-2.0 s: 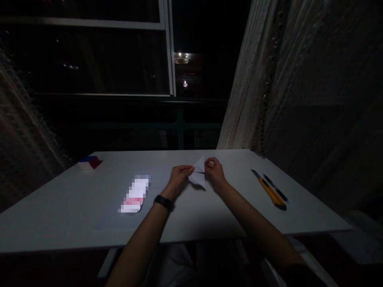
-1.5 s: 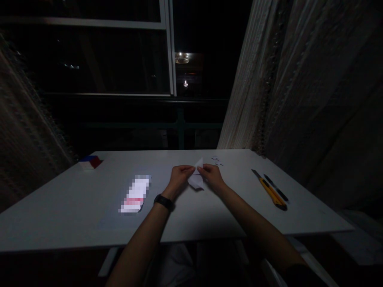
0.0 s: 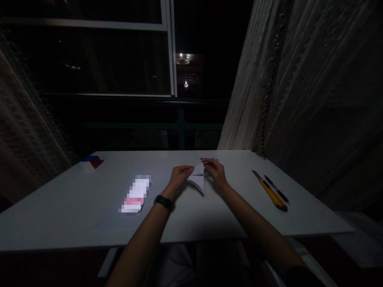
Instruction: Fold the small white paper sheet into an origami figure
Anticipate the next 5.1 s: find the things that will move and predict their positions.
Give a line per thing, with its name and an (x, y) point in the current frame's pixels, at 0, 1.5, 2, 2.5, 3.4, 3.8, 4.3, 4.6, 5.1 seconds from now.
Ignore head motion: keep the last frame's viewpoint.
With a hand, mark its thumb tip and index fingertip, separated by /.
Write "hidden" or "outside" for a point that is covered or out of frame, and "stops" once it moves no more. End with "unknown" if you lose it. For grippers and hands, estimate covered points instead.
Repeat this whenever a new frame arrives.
left hand: (196, 170)/(196, 168) (195, 170)/(194, 170) (196, 172)/(196, 166) (194, 171)/(195, 164) (195, 170)/(195, 165) (196, 171)/(198, 166) (198, 171)/(198, 169) (199, 172)/(198, 171) (200, 174)/(198, 176)
right hand: (206, 165)/(203, 163) (197, 172)/(197, 174) (197, 170)/(196, 173) (196, 170)/(195, 171) (199, 169)/(202, 159) (205, 168)/(202, 163) (204, 167)/(202, 164) (199, 170)/(201, 170) (199, 170)/(201, 172)

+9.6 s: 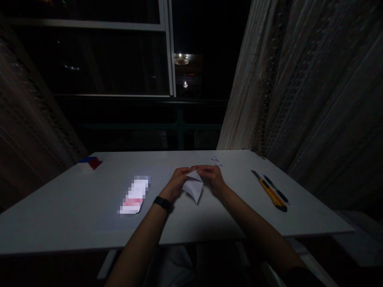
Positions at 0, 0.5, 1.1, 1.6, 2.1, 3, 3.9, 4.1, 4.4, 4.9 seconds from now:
right hand: (198, 172)/(197, 171) (198, 173)/(199, 172) (197, 175)/(197, 169) (196, 175)/(196, 169) (195, 176)/(196, 169) (193, 177)/(195, 168) (196, 179)/(196, 169) (196, 180)/(195, 170) (197, 182)/(194, 171) (195, 171)/(197, 172)

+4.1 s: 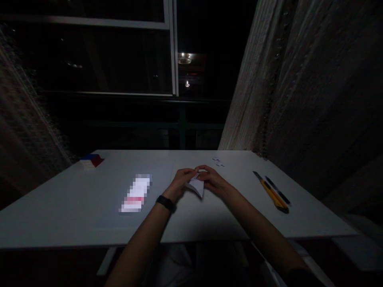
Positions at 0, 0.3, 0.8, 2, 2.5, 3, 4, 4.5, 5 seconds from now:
left hand: (199, 171)/(199, 174) (200, 171)/(199, 175) (197, 169)/(194, 171) (201, 175)/(197, 167) (200, 173)/(195, 168) (200, 172)/(190, 171) (203, 178)/(195, 172) (201, 174)/(196, 171) (199, 171)/(194, 170)
right hand: (199, 179)/(198, 170) (199, 181)/(197, 171) (197, 171)/(199, 172) (202, 175)/(202, 172) (200, 173)/(201, 172) (196, 171)/(196, 173) (197, 172)/(199, 174) (198, 171)/(200, 172) (196, 177)/(200, 176)

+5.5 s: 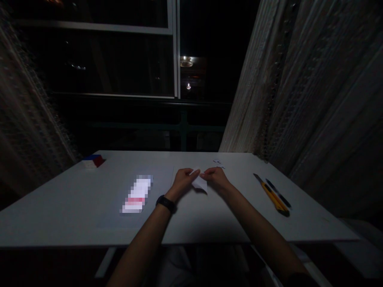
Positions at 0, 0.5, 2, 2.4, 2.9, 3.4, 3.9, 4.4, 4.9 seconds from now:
right hand: (199, 176)/(203, 177) (204, 181)/(203, 180) (203, 175)/(204, 180) (203, 170)/(205, 177) (204, 170)/(205, 178) (205, 169)/(204, 176) (199, 176)/(205, 179) stops

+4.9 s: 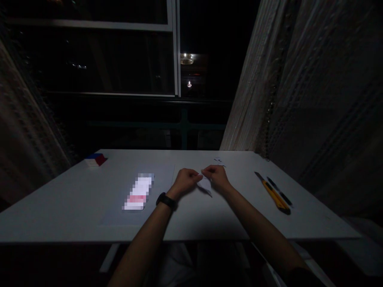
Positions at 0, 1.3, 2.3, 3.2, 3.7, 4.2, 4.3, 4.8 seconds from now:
folded white origami paper: (204, 183) (200, 176) (199, 174) (198, 172) (201, 174) (199, 168) stops
left hand: (202, 176)/(200, 180) (198, 170)/(198, 168) (200, 170)/(198, 167) (191, 163)/(191, 166) (202, 175)/(200, 171) (200, 170)/(195, 162) (199, 170)/(194, 162) (200, 171)/(196, 165)
right hand: (201, 172)/(202, 173) (199, 173)/(199, 170) (200, 173)/(198, 168) (199, 174)/(202, 164) (205, 167)/(209, 159) (204, 169)/(205, 164) stops

